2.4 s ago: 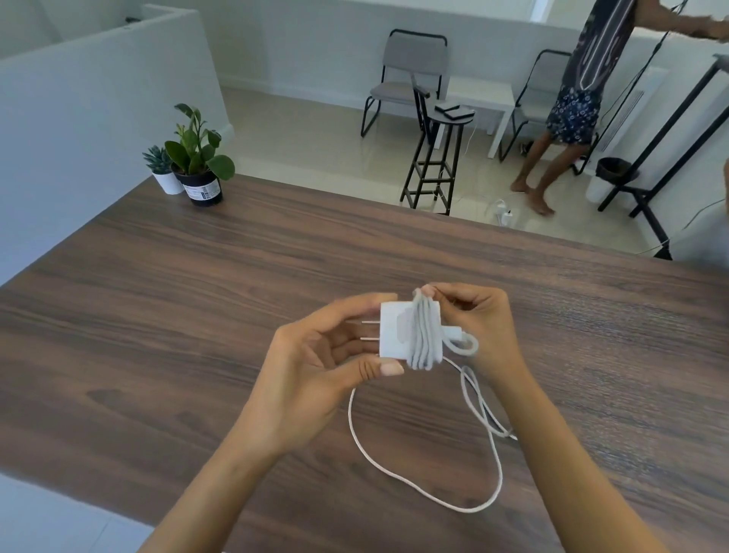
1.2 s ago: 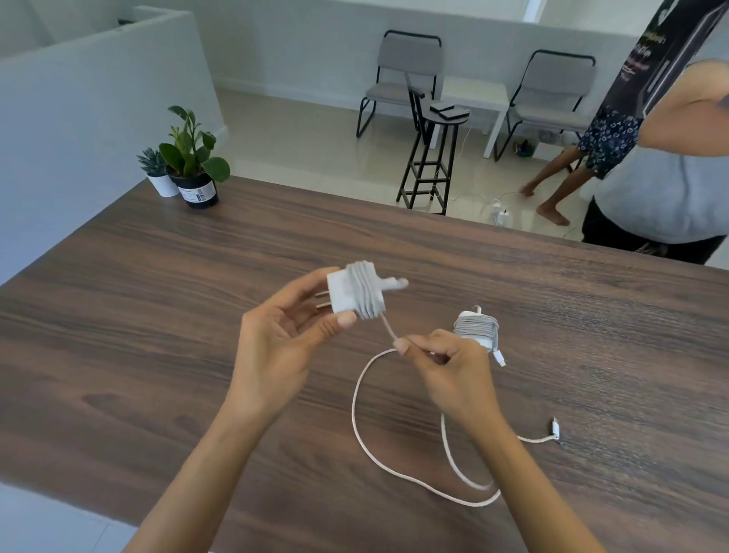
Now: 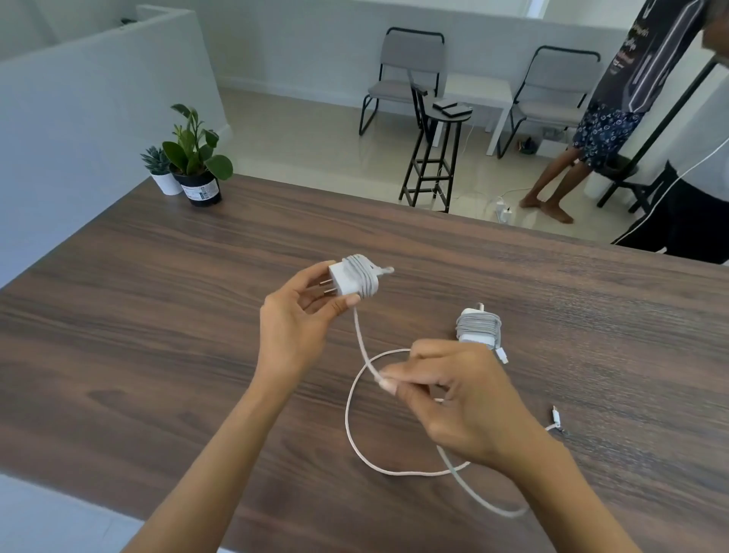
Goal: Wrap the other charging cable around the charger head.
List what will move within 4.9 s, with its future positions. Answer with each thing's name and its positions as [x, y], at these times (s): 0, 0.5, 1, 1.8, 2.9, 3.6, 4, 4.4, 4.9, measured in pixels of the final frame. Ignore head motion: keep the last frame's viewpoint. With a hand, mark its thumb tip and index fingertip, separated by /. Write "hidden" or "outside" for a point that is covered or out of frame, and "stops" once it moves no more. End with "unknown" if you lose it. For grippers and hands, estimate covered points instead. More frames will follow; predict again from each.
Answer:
white charger with cable: [355, 277] [393, 319] [416, 341] [367, 267] [455, 384] [394, 264] [400, 298] [400, 309] [437, 346]
left hand: [357, 300]/[337, 267] [392, 346]/[378, 295] [406, 370]/[397, 299] [370, 293]/[345, 250] [432, 413]/[445, 345] [392, 293]/[378, 247] [392, 327]/[377, 278] [392, 337]/[382, 292] [433, 368]/[423, 313]
right hand: [387, 376]/[379, 386] [413, 286]/[405, 291] [411, 280]/[404, 278] [388, 365]/[378, 354] [436, 288]/[441, 293] [404, 393]/[397, 379] [434, 375]/[420, 377] [442, 345]/[427, 342] [435, 274]/[427, 279]

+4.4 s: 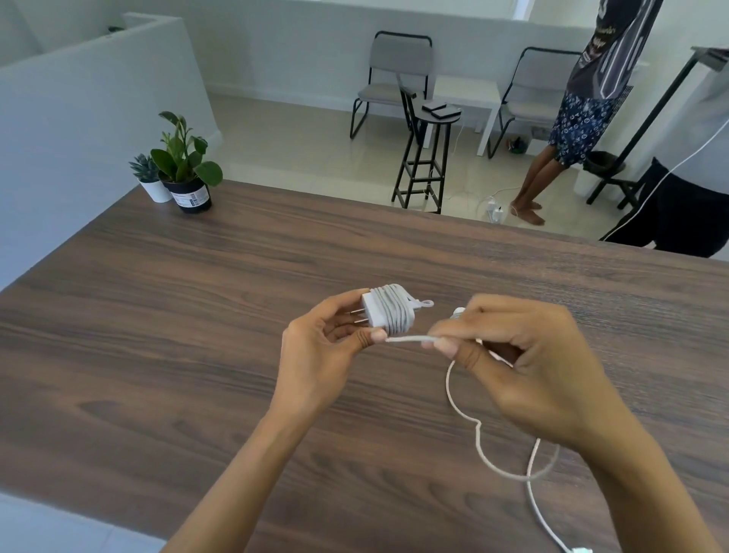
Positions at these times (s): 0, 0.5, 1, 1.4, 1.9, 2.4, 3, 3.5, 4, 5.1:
white charger with cable: [390, 310] [428, 345] [403, 315] [343, 275] [390, 330] [399, 324] [359, 283] [370, 306] [426, 365] [373, 290]
left hand: [384, 338]/[372, 294] [423, 367]/[413, 313] [389, 344]/[381, 287] [341, 297]/[315, 257] [383, 353]/[372, 305] [388, 352]/[380, 292] [352, 303]/[339, 264] [361, 326]/[353, 284] [406, 382]/[407, 326] [358, 312]/[355, 265]
right hand: [430, 344]/[416, 341] [423, 275]/[416, 280] [410, 313]/[406, 306] [395, 364]/[385, 358] [412, 321]/[404, 329] [418, 296]/[413, 291] [399, 363]/[393, 354] [425, 353]/[423, 364] [469, 245]/[465, 244] [416, 335]/[413, 344]

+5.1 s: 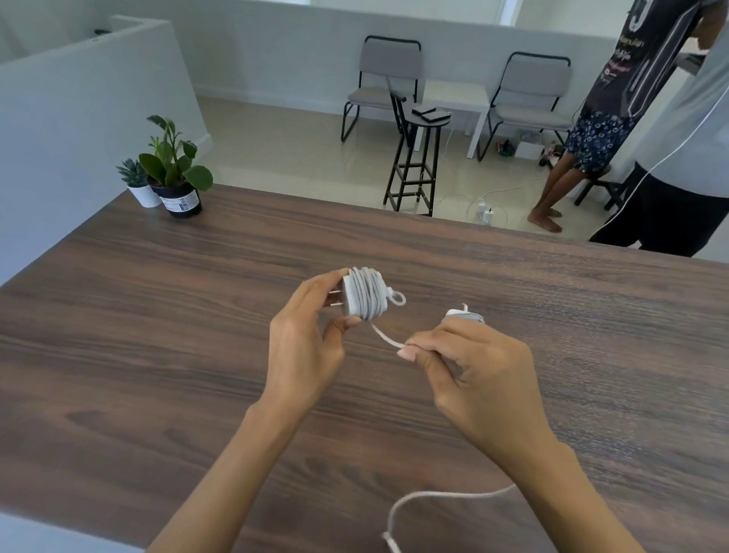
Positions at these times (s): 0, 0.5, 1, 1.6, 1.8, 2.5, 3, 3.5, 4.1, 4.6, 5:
white charger with cable: [366, 294] [394, 349] [412, 357] [415, 345] [423, 358] [368, 282] [399, 329] [413, 353] [391, 327] [416, 358] [423, 367]
left hand: [351, 316]/[347, 269] [376, 369]/[380, 317] [404, 371]/[400, 317] [404, 355]/[401, 309] [407, 379]/[406, 322] [361, 301]/[346, 265] [385, 352]/[381, 302] [398, 375]/[398, 322] [385, 341]/[373, 303] [403, 374]/[403, 327] [406, 385]/[410, 336]
right hand: [409, 338]/[406, 347] [412, 297]/[408, 305] [443, 289]/[443, 288] [436, 308]/[432, 308] [446, 277]/[446, 276] [404, 374]/[396, 375] [424, 330]/[414, 336] [428, 301]/[425, 303] [413, 325]/[408, 331] [431, 296]/[427, 296] [444, 261]/[437, 264]

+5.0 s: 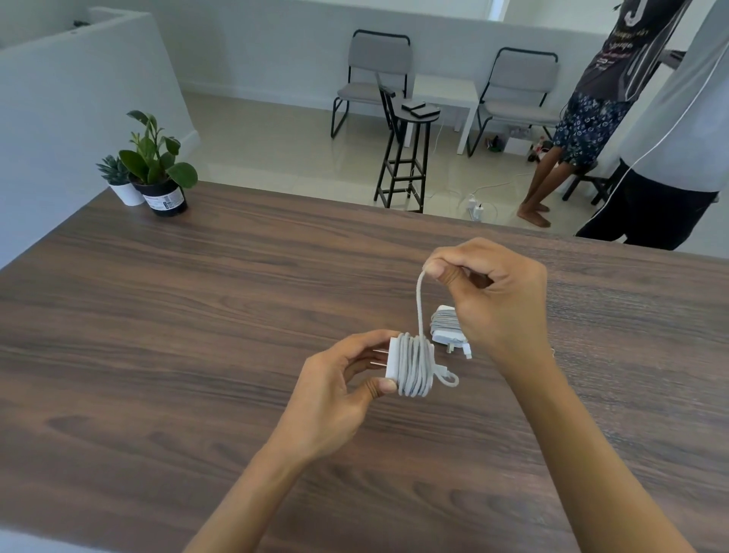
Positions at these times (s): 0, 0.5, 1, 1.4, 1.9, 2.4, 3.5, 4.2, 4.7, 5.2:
white charger with cable: [411, 365] [378, 314] [362, 308] [379, 347] [385, 357] [373, 361] [379, 361] [363, 361] [361, 365] [370, 375]
left hand: [395, 383]/[399, 334] [376, 333]/[362, 293] [352, 330]/[342, 289] [361, 367]/[368, 322] [369, 373]/[373, 329] [394, 400]/[372, 328] [367, 360]/[377, 318] [368, 366]/[369, 335] [359, 359]/[371, 342] [366, 368]/[376, 339]
right hand: [431, 258]/[424, 261] [392, 331]/[383, 334] [383, 361]/[380, 368] [392, 337]/[394, 337] [399, 320]/[398, 324] [393, 327]/[392, 331] [396, 326]/[396, 342] [396, 346]/[385, 346] [406, 363]/[390, 350] [402, 366]/[392, 357]

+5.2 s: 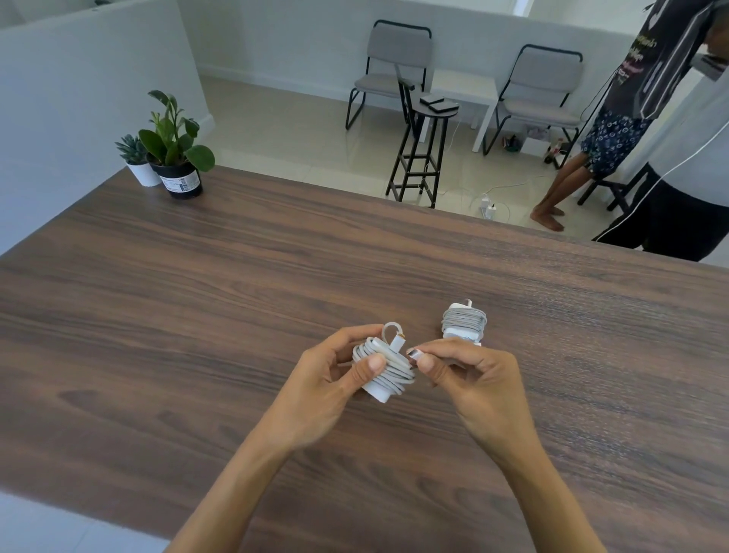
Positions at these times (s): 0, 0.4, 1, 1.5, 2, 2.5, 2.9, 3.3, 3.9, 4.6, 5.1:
white charger with cable: [384, 368] [391, 374] [393, 364] [391, 359] [397, 366] [397, 358] [396, 351] [395, 351] [388, 352] [393, 364] [394, 360]
left hand: [380, 361]/[392, 332] [388, 364]/[400, 345] [396, 359]/[393, 334] [411, 394]/[395, 322] [418, 404]/[402, 326] [420, 395]/[402, 312] [418, 388]/[399, 309] [417, 387]/[398, 309] [409, 388]/[394, 307] [409, 400]/[403, 317] [411, 396]/[394, 310]
right hand: [417, 361]/[407, 351] [416, 365]/[416, 355] [414, 345]/[414, 342] [416, 349]/[412, 346] [420, 351]/[420, 352] [416, 346]/[424, 340] [419, 347]/[412, 329] [417, 347]/[410, 317] [419, 340]/[414, 347] [416, 349]/[418, 360] [412, 339]/[414, 352]

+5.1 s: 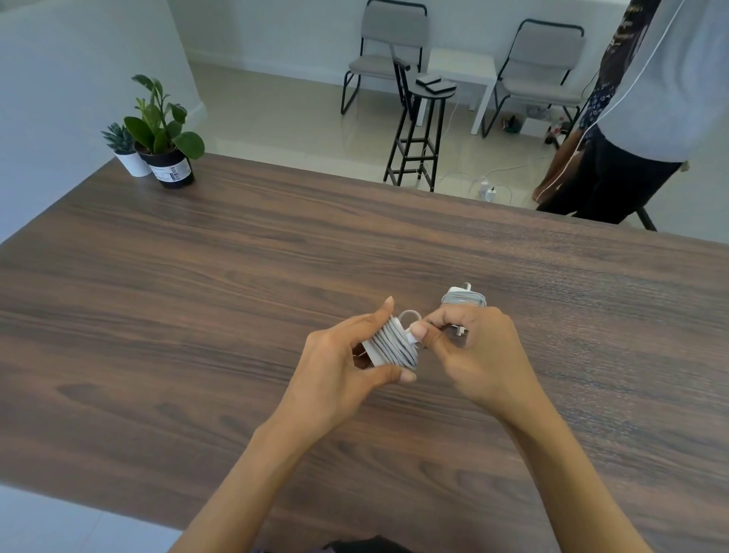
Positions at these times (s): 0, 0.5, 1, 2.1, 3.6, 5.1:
white charger with cable: [391, 345] [393, 340] [395, 335] [387, 333] [415, 331] [408, 326]
left hand: [409, 381]/[390, 295] [416, 374]/[394, 296] [421, 369]/[392, 290] [403, 364]/[386, 289] [397, 334]/[411, 296] [397, 333]/[388, 290]
right hand: [409, 324]/[411, 336] [408, 323]/[410, 333] [417, 320]/[423, 316] [412, 342]/[405, 335] [393, 352]/[427, 301] [389, 357]/[423, 298]

